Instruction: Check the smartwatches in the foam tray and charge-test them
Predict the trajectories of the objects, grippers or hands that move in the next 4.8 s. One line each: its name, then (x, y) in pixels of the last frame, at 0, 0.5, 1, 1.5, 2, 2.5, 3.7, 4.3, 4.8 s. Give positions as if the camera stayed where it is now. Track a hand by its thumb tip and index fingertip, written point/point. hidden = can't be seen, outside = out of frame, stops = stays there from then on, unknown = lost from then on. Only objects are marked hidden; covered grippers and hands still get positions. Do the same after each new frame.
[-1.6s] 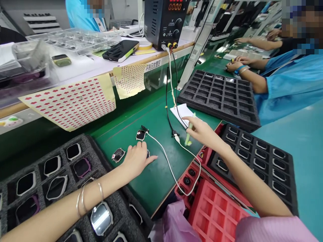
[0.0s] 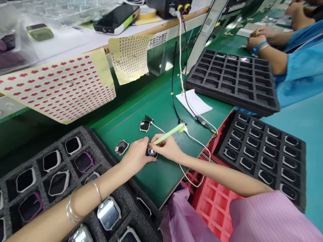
light green pen: (169, 134) (168, 135) (169, 135) (177, 108) (163, 111) (159, 114) (143, 139) (131, 122) (125, 128)
dark smartwatch with sticker: (145, 126) (145, 126) (145, 126) (145, 126) (144, 128) (144, 128) (136, 131) stops
black watch charger with white cable: (148, 119) (148, 119) (148, 119) (152, 112) stops
left hand: (154, 158)/(150, 149) (153, 158)/(149, 149) (153, 159)/(149, 149) (149, 133)/(137, 126) (145, 132)/(141, 129) (147, 133)/(141, 131) (131, 158)/(129, 150) (120, 150)/(114, 143) (121, 151)/(114, 147)
right hand: (149, 145)/(152, 146) (148, 146)/(151, 148) (149, 145)/(151, 148) (157, 115)/(159, 115) (144, 119)/(148, 120) (143, 123)/(146, 125) (130, 151)/(132, 152) (120, 138)/(122, 139) (118, 143)/(119, 143)

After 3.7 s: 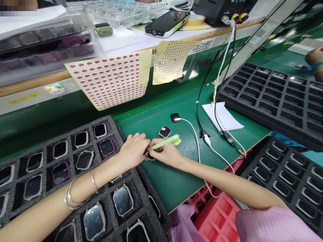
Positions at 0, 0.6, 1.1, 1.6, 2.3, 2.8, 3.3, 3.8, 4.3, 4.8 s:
light green pen: (165, 142) (157, 123) (148, 128) (169, 129) (176, 168) (140, 147) hidden hidden hidden hidden
dark smartwatch with sticker: hidden (139, 143) (137, 143) (141, 143) (157, 155) hidden hidden hidden hidden hidden
dark smartwatch with sticker: (149, 154) (149, 152) (149, 152) (149, 152) (164, 157) hidden hidden hidden hidden hidden
left hand: (147, 157)/(146, 150) (139, 147)/(134, 139) (140, 148)/(133, 143) (141, 150)/(136, 142) (156, 161)/(154, 146) (165, 159)/(158, 138) outside unknown
right hand: (149, 150)/(151, 152) (143, 136)/(144, 137) (138, 140)/(139, 140) (149, 123)/(143, 122) (164, 164)/(159, 156) unknown

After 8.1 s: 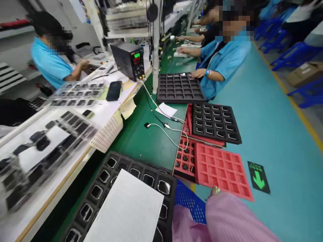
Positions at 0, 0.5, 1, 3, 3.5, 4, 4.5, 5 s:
light green pen: hidden hidden outside (120, 190) (126, 181) (126, 181) (128, 176) (134, 196)
empty red foam tray: hidden (239, 182) (178, 227) hidden hidden hidden hidden hidden
white paper record form: (126, 212) (126, 212) (126, 212) (131, 191) (139, 188) (112, 196) (107, 195) (127, 192)
black foam tray of smartwatches: (124, 202) (124, 202) (124, 202) (124, 202) (124, 202) (117, 194) (116, 198) (130, 203)

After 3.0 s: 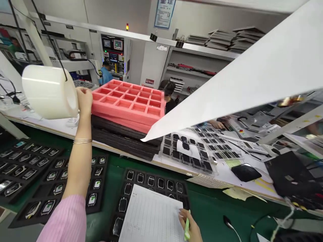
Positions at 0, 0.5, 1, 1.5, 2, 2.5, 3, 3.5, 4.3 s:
light green pen: (187, 229) (181, 224) (180, 225) (185, 226) outside (183, 225) (161, 202) (165, 202) (165, 202)
empty red foam tray: (129, 99) (123, 109) stops
white paper record form: (153, 218) (153, 226) (144, 195) (145, 191) (149, 212) (158, 236) outside stops
black foam tray of smartwatches: (151, 208) (151, 208) outside (156, 235) (154, 225) stops
left hand: (91, 87)/(88, 87) (98, 146)/(94, 141) (121, 204)/(115, 197) (125, 231)/(118, 215) outside outside outside/(159, 227) (155, 239)/(159, 226) outside/(159, 226)
right hand: (179, 214)/(179, 210) (175, 216)/(176, 208) (174, 222)/(174, 214) (180, 225)/(179, 215) (175, 232)/(172, 216) (172, 211)/(168, 197) (149, 202)/(148, 201) (151, 204)/(152, 207) (150, 202)/(152, 206)

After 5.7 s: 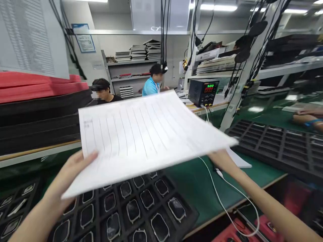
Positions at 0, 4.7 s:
white paper record form: (146, 141) (102, 118)
left hand: (101, 147)/(106, 147) outside

